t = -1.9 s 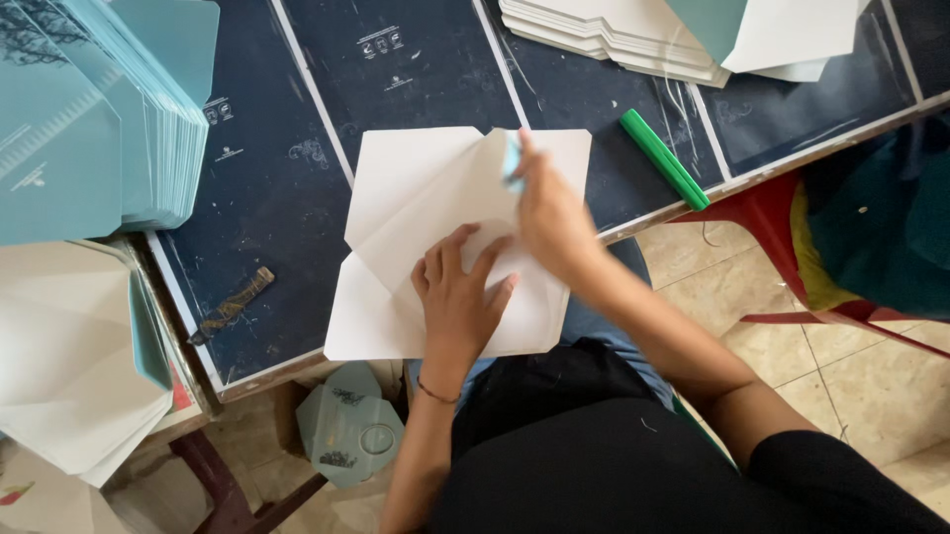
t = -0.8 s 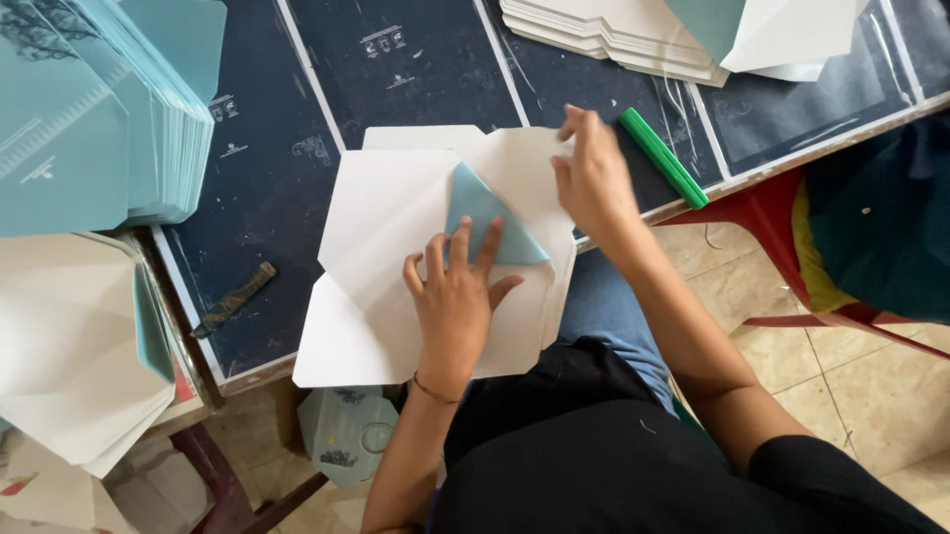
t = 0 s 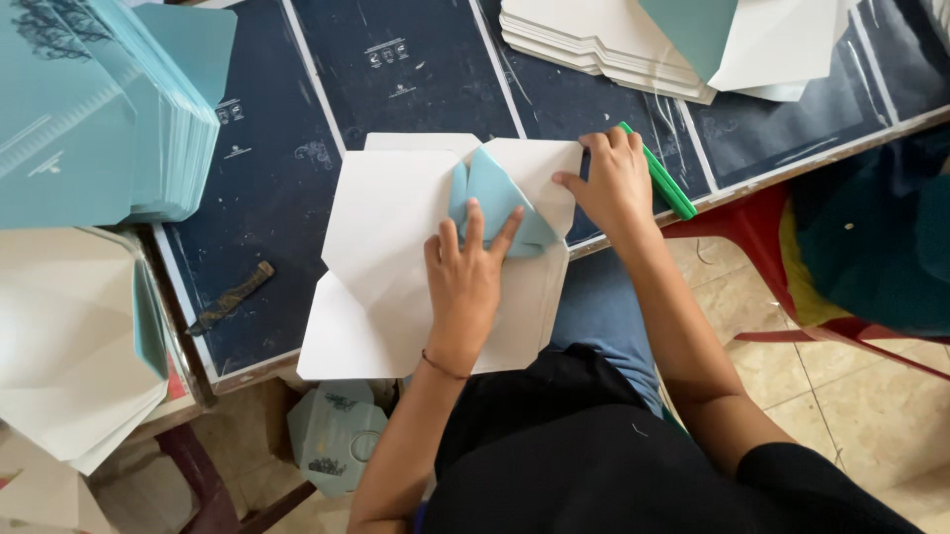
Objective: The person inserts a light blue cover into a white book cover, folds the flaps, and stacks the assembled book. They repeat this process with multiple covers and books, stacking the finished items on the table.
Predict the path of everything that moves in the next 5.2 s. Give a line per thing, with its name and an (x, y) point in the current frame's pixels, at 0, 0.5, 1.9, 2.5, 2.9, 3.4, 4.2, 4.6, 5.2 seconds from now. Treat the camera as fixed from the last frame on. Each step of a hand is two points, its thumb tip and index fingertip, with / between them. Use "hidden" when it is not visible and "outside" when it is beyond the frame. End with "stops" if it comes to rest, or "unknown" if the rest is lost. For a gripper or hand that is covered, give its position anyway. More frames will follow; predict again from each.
white and blue envelope blanks: (433, 267) (419, 287) (378, 114) (352, 59) stops
white and blue envelope blanks: hidden hidden (482, 322) (455, 246) (450, 249) (445, 246) (435, 275) (433, 278) (449, 236)
left hand: (495, 254)/(524, 220) (485, 285)/(504, 252) (453, 300)/(438, 296) (515, 276)/(507, 236) (514, 278)/(503, 233) (509, 280)/(503, 213) (519, 296)/(494, 243) (517, 293)/(445, 250) (483, 274)/(449, 213)
right hand: (559, 191)/(588, 151) (554, 179)/(568, 141) (539, 61)/outside (569, 187)/(588, 153) (548, 185)/(554, 143) (517, 214)/(502, 184) (517, 212)/(516, 174) (478, 252)/(487, 186) (554, 203)/(572, 161)

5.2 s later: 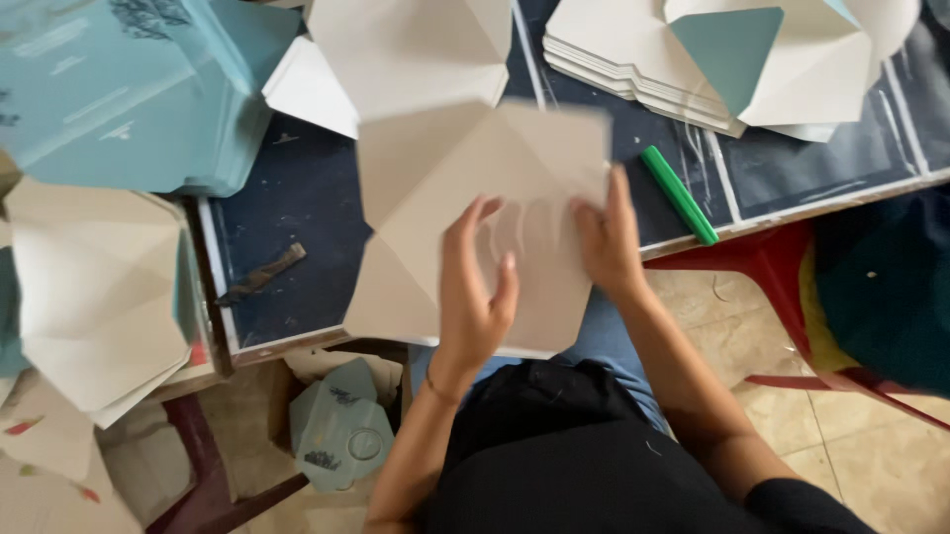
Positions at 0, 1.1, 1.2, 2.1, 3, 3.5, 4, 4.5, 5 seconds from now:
white and blue envelope blanks: (478, 230) (391, 66) (391, 66) (391, 66) (391, 66) (391, 66) (391, 66) hidden hidden
white and blue envelope blanks: hidden (481, 248) (479, 246) (472, 250) (459, 278) (458, 276) (467, 264) (404, 124) (379, 60)
white and blue envelope blanks: hidden hidden hidden hidden hidden hidden hidden (510, 297) (478, 246)
left hand: (507, 267)/(483, 205) (526, 287)/(525, 242) (523, 286)/(524, 240) (524, 239)/(544, 216) (512, 283)/(516, 234) (512, 284)/(512, 246) (544, 239)/(550, 221) (496, 286)/(491, 270) (528, 284)/(527, 244)
right hand: (579, 212)/(601, 173) (584, 203)/(616, 171) (582, 190)/(602, 165) (570, 208)/(606, 160) (582, 191)/(614, 173) (497, 230)/(506, 209) (548, 271)/(559, 221) (531, 69)/(582, 5) (596, 198)/(616, 164)

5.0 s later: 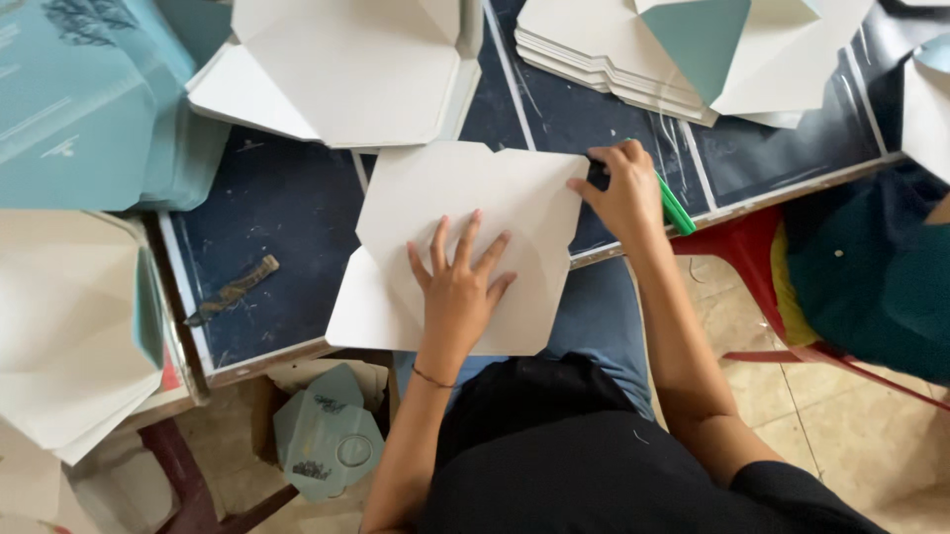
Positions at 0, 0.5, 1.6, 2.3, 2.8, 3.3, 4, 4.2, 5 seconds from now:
white and blue envelope blanks: (460, 249) (450, 251) (436, 268) (454, 258) (552, 234) (357, 88) stops
single printed blue and white envelope blank: hidden hidden hidden hidden hidden (470, 262) (455, 251) (451, 250) (456, 256)
left hand: (513, 286)/(510, 246) (509, 286)/(480, 235) (495, 284)/(489, 245) (524, 273)/(493, 211) (444, 337)/(441, 315) (471, 300)/(478, 276) (501, 288)/(500, 258) (497, 289)/(485, 256) (517, 374)/(522, 312)
right hand: (575, 195)/(593, 160) (484, 227)/(506, 200) (515, 195)/(545, 169) (541, 254)/(556, 222) (663, 207)/(678, 198) unknown

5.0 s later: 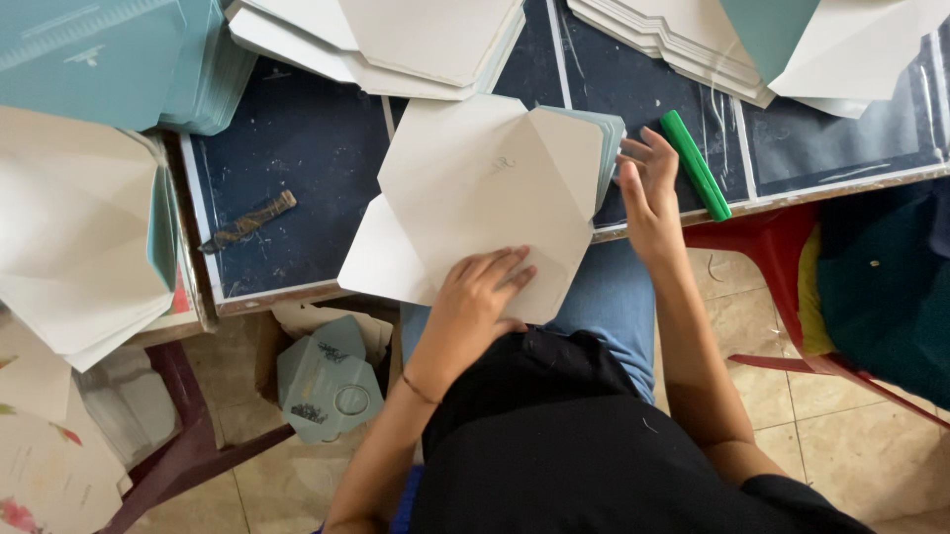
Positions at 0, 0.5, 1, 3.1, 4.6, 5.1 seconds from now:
single printed blue and white envelope blank: (475, 215) (440, 204) (271, 73) hidden hidden hidden
white and blue envelope blanks: hidden hidden hidden (486, 212) (497, 221) outside
left hand: (523, 342)/(536, 280) (421, 251)/(432, 248) outside/(141, 56) (472, 242)/(462, 205) (428, 237)/(367, 197) (332, 219)/(314, 200)
right hand: (629, 175)/(648, 139) (673, 208)/(689, 169) (603, 237)/(614, 201) outside (580, 203)/(586, 203) outside

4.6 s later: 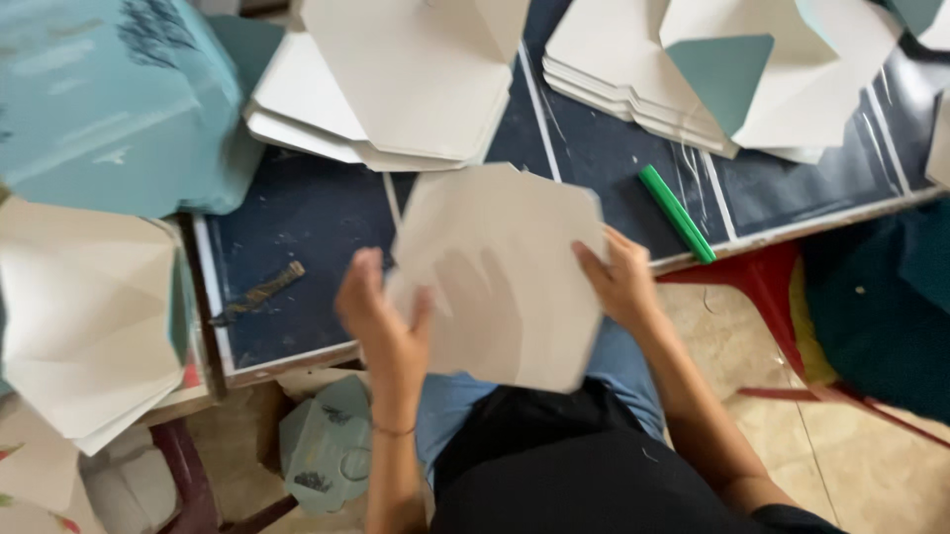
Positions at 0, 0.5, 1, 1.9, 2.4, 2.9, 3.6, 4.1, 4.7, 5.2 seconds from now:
white and blue envelope blanks: (497, 277) (427, 72) (394, 62) hidden hidden hidden hidden hidden hidden hidden
thick stack of envelope blanks: hidden (330, 119) (380, 82) (547, 219) (540, 238) (534, 241) (542, 206) (532, 212) (498, 242) (484, 276)
left hand: (432, 297)/(374, 264) (341, 285)/(322, 268) (343, 285)/(338, 272) (450, 281)/(351, 221) (440, 307)/(388, 243) (425, 293)/(375, 247) (403, 304)/(371, 261) (390, 309)/(353, 258) (485, 371)/(454, 391) (525, 306)/(519, 268)
right hand: (573, 254)/(579, 253) (526, 1)/outside (453, 29)/outside (631, 191)/(643, 174) (626, 236)/(624, 210) (618, 253)/(619, 190) (616, 225)/(622, 188) (606, 235)/(609, 192) (539, 180)/(537, 151) (517, 132)/(526, 70)

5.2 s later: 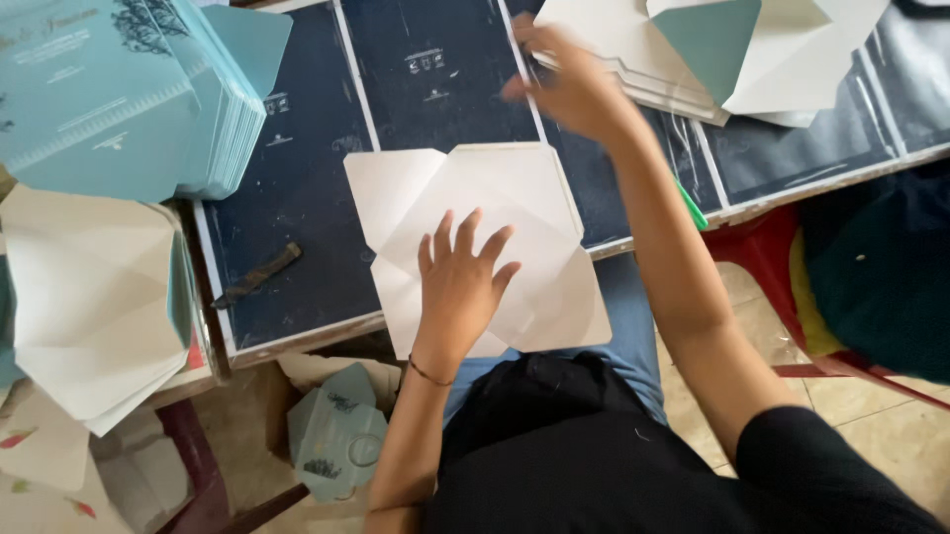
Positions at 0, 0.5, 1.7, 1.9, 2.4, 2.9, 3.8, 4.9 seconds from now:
white and blue envelope blanks: hidden hidden (478, 260) (471, 278) (468, 274) (468, 269) hidden (412, 50)
left hand: (518, 276)/(511, 239) (507, 281)/(503, 248) (502, 262)/(502, 225) (506, 288)/(495, 242) (510, 297)/(492, 249) (508, 294)/(492, 243) (484, 262)/(468, 229) (515, 281)/(479, 219)
right hand: (505, 102)/(511, 39) (538, 187)/(554, 154) (532, 205)/(552, 153) (530, 204)/(553, 152) (498, 243)/(509, 180) (505, 240)/(499, 165) unknown

